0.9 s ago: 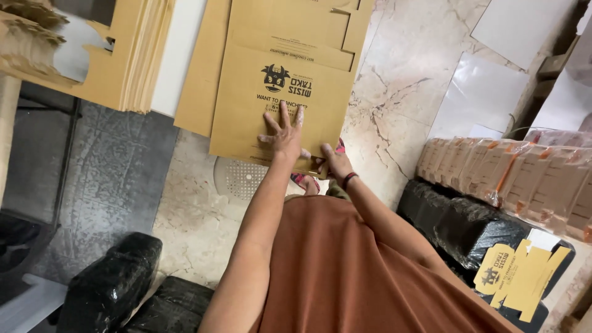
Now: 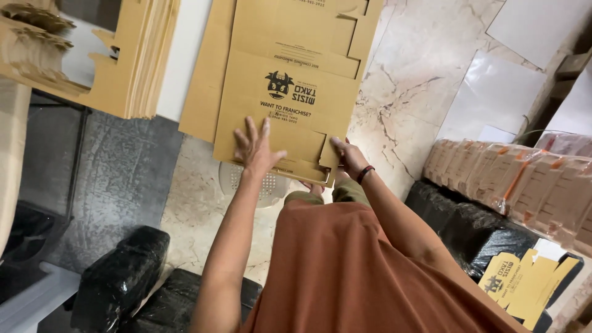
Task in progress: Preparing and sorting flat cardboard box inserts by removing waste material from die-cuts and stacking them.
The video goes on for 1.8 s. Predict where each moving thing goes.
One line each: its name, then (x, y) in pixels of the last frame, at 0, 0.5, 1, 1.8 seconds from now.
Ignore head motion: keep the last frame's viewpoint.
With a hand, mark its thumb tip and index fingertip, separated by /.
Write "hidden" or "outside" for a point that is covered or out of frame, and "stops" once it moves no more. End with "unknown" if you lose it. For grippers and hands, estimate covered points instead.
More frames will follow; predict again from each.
left hand: (285, 150)/(269, 115) (303, 126)/(287, 96) (320, 123)/(307, 86) (324, 120)/(307, 81)
right hand: (331, 134)/(330, 138) (336, 123)/(321, 133) (331, 120)/(327, 125) (329, 116)/(327, 127)

